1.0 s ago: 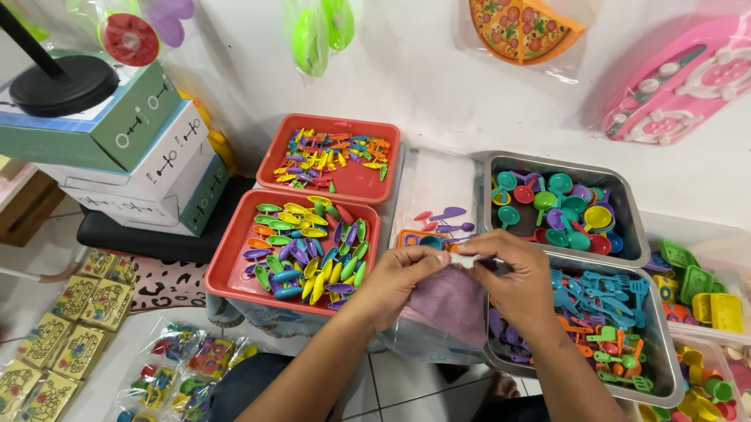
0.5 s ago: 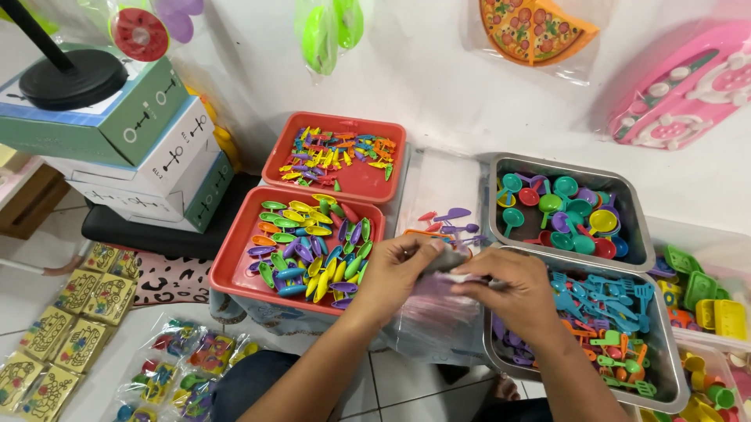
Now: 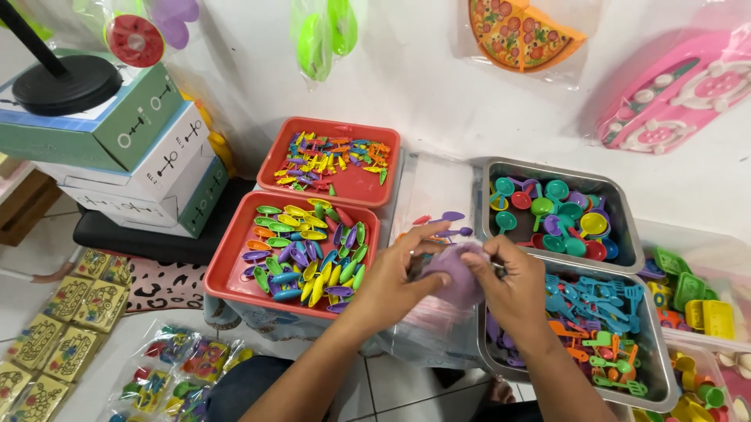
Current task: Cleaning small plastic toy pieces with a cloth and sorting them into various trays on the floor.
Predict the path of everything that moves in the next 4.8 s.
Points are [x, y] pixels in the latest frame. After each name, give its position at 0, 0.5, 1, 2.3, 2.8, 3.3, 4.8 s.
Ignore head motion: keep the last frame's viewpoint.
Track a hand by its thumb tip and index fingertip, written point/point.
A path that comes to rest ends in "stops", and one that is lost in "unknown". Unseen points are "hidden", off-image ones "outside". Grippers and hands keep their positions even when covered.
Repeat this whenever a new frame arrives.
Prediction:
purple cloth: [453, 277] [461, 264] [479, 248] [474, 177] stops
small orange toy utensil: hidden hidden hidden [457, 271] [453, 248] [457, 237] hidden
left hand: [445, 285]/[448, 226] [424, 253]/[429, 239] [419, 251]/[419, 225] [403, 290]/[405, 226] [400, 278]/[405, 224] [393, 264]/[405, 225] [348, 236]/[341, 221]
right hand: [465, 253]/[478, 269] [463, 284]/[470, 258] [509, 253]/[517, 236] [443, 253]/[431, 229] [459, 259]/[459, 248] [446, 281]/[447, 277] [451, 250]/[441, 233]

